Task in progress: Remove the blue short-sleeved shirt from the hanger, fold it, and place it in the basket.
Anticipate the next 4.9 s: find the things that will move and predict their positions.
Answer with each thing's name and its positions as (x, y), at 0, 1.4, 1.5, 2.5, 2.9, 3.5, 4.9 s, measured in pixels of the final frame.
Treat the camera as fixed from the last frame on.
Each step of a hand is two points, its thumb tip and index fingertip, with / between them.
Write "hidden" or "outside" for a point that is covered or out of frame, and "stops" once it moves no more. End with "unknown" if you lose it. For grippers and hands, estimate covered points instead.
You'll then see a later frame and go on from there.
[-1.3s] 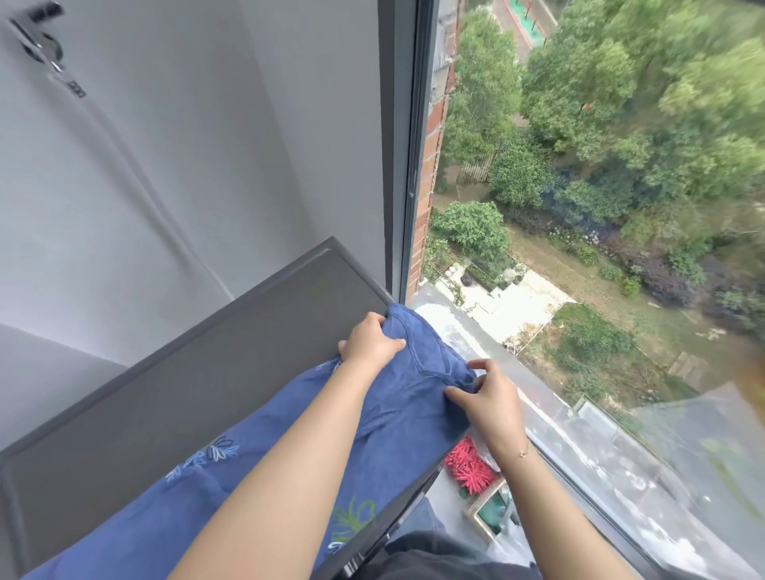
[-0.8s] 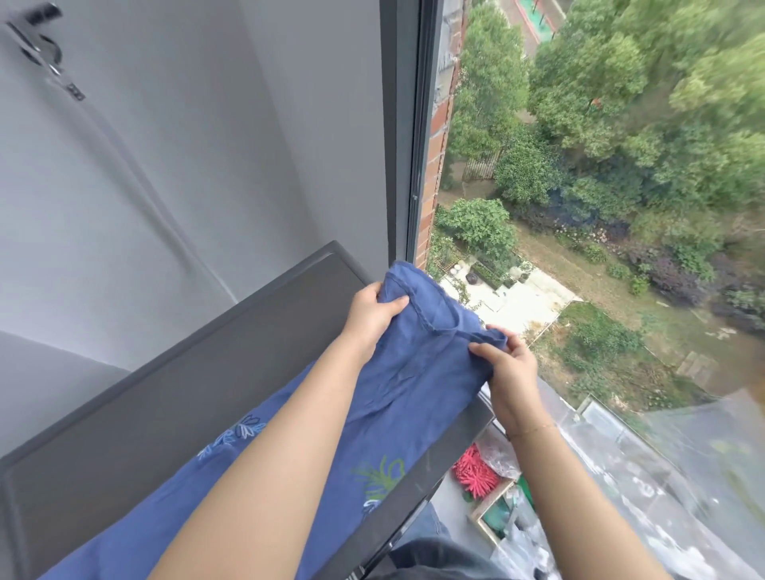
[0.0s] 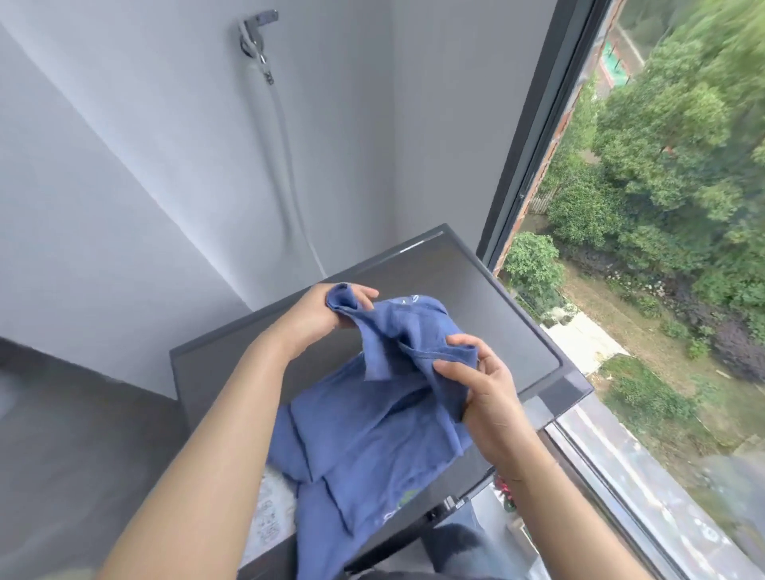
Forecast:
blue embroidered short-sleeved shirt: (371, 425) (368, 434) (361, 438) (358, 456) (349, 465) (380, 432) (379, 436)
left hand: (356, 317)/(375, 317) (301, 420)/(287, 416) (289, 418)/(278, 423) (265, 461)/(286, 463) (292, 477)/(265, 470) (330, 397)/(319, 392) (308, 402)/(302, 412)
right hand: (429, 371)/(442, 343) (356, 513)/(350, 513) (345, 520)/(340, 521) (345, 569)/(331, 553) (399, 516)/(399, 517) (445, 406)/(445, 436) (443, 407)/(462, 402)

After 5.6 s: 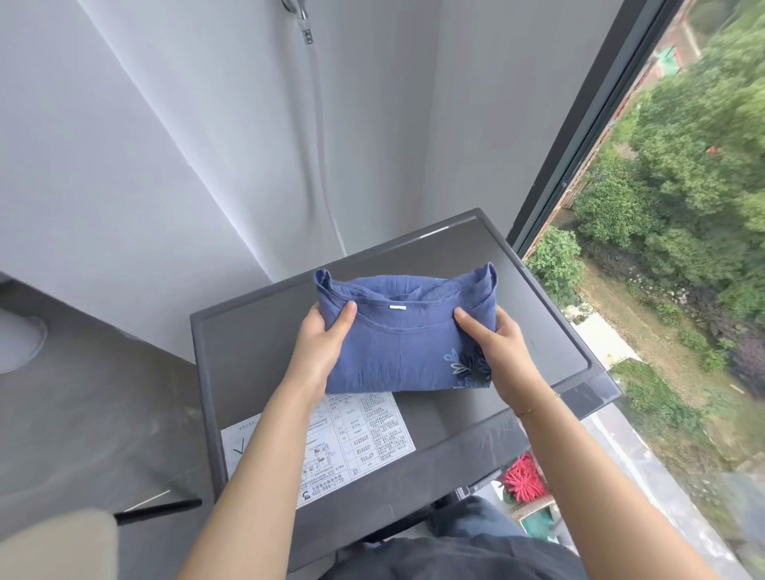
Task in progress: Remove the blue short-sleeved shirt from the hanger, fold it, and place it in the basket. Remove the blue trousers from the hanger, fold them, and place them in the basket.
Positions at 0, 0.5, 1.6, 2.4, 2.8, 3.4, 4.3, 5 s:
blue embroidered short-sleeved shirt: (405, 337) (456, 425) outside outside outside outside stops
left hand: (354, 302)/(356, 296) (415, 342)/(417, 349) outside outside outside unknown
right hand: (455, 313)/(458, 310) (541, 427)/(549, 414) outside outside outside unknown

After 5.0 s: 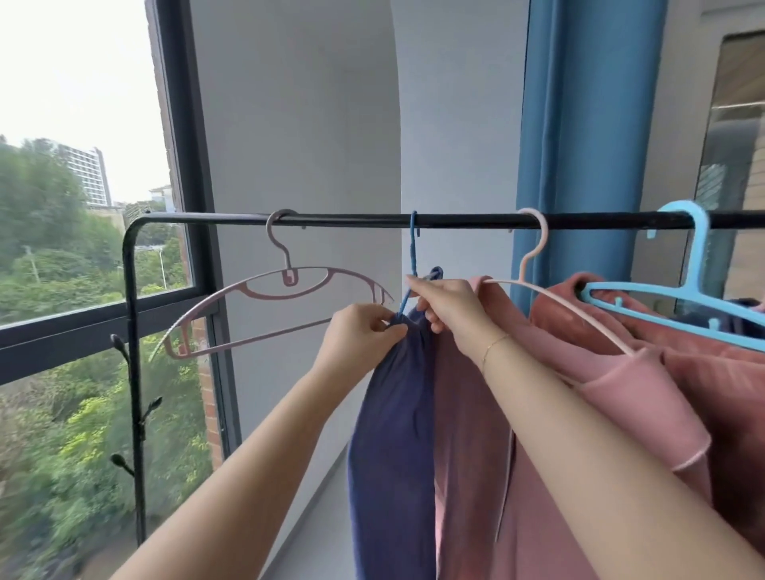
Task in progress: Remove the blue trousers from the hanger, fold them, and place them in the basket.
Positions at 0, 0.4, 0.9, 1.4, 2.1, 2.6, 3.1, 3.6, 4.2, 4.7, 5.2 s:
blue trousers: (394, 448) (364, 451) (347, 447) (348, 471) (343, 568) outside outside hidden hidden hidden hidden
thin dark blue wire hanger: (412, 291) (390, 293) (344, 304) (305, 316) (375, 374) (375, 374) (375, 374) hidden hidden hidden hidden
left hand: (400, 326)/(403, 327) (348, 336)/(336, 362) (246, 378)/(257, 391) (275, 366)/(290, 382) (323, 416)/(326, 433) (277, 467)/(282, 484) outside unknown
right hand: (408, 278)/(410, 299) (390, 284)/(386, 291) (375, 284)/(375, 285) (358, 272)/(354, 277) (404, 424)/(396, 412) (320, 573)/(293, 510) outside unknown

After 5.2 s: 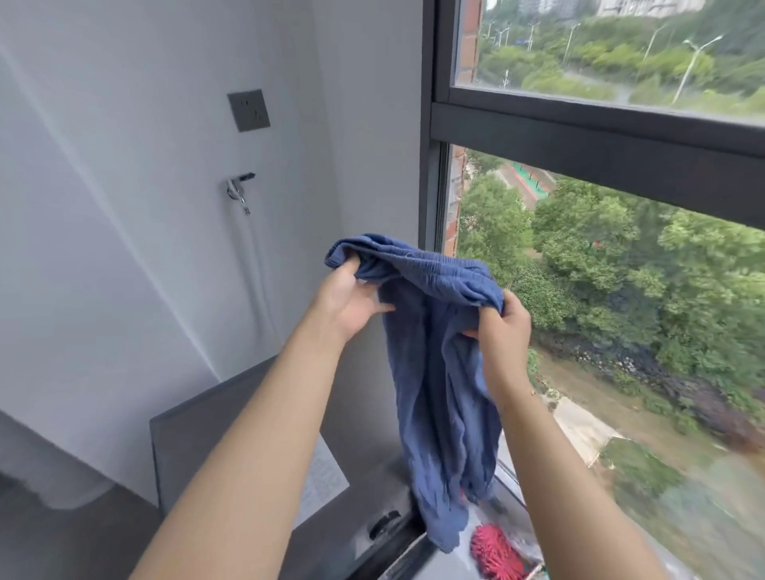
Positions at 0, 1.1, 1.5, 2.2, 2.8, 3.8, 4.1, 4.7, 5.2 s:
blue trousers: (436, 377) (314, 361) (315, 386) (336, 379) (290, 360) (322, 401) (327, 385) (323, 391) (326, 403)
left hand: (360, 246)/(384, 246) (182, 359)/(193, 349) (199, 421)/(198, 413) (203, 445)/(213, 445) (150, 461)/(156, 461) (273, 430)/(267, 409) (315, 430)/(285, 412) (278, 454)/(244, 446) (240, 496)/(206, 487)
right hand: (479, 306)/(471, 306) (244, 406)/(253, 403) (257, 451)/(240, 455) (367, 376)/(366, 376) (369, 294)/(365, 299) (437, 357)/(440, 359) (462, 343)/(466, 329) (361, 412)/(359, 394) (358, 429)/(353, 412)

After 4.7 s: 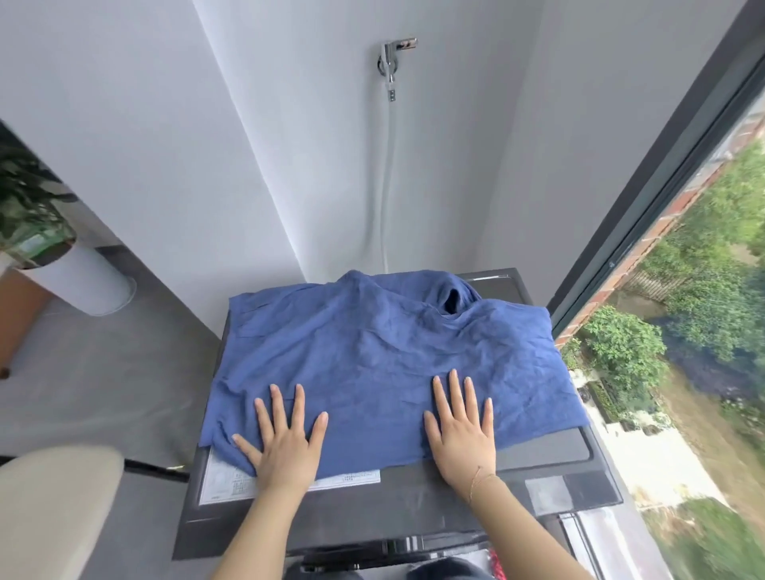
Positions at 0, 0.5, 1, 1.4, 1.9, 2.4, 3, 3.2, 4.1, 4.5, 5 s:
blue trousers: (394, 365) (393, 380) (391, 371) (380, 374) (380, 374) (363, 364) (357, 349) (366, 364) (379, 375) (369, 357) (387, 365)
left hand: (321, 412)/(293, 383) (268, 438)/(240, 414) (187, 467)/(181, 489) (197, 417)/(194, 387) (254, 299)/(251, 293) (258, 305)/(257, 307) (211, 330)/(214, 323) (207, 367)/(199, 363) (233, 391)/(243, 369) (208, 384)/(230, 354) (227, 398)/(241, 383)
right hand: (428, 412)/(436, 383) (416, 433)/(420, 404) (343, 444)/(341, 394) (331, 405)/(331, 396) (372, 272)/(358, 272) (375, 277)/(375, 272) (410, 256)/(398, 241) (408, 321)/(401, 310) (383, 334)/(377, 353) (426, 309)/(432, 324) (430, 366)/(464, 356)

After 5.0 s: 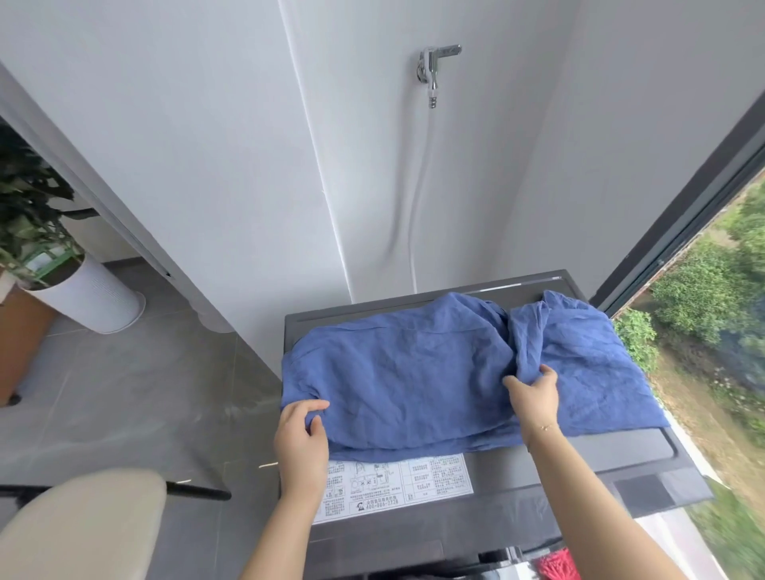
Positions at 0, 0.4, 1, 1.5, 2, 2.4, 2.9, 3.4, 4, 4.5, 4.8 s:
blue trousers: (460, 377) (459, 380) (462, 378) (446, 404) (454, 415) (452, 415) (450, 401) (429, 392) (450, 399) (434, 403) (440, 406)
left hand: (313, 421)/(329, 405) (312, 446)/(316, 423) (313, 421)/(293, 426) (260, 440)/(231, 409) (443, 396)/(443, 367) (452, 430)/(447, 368) (468, 449)/(446, 368) (504, 404)/(503, 382) (576, 438)/(569, 424) (562, 448)/(573, 447) (574, 434)/(573, 394)
right hand: (510, 376)/(538, 364) (557, 417)/(573, 403) (435, 416)/(436, 405) (409, 418)/(399, 422) (516, 343)/(523, 342) (515, 333)/(518, 343) (599, 291)/(614, 271) (634, 389)/(639, 390) (689, 398)/(691, 379) (667, 428)/(666, 449) (665, 403)/(644, 414)

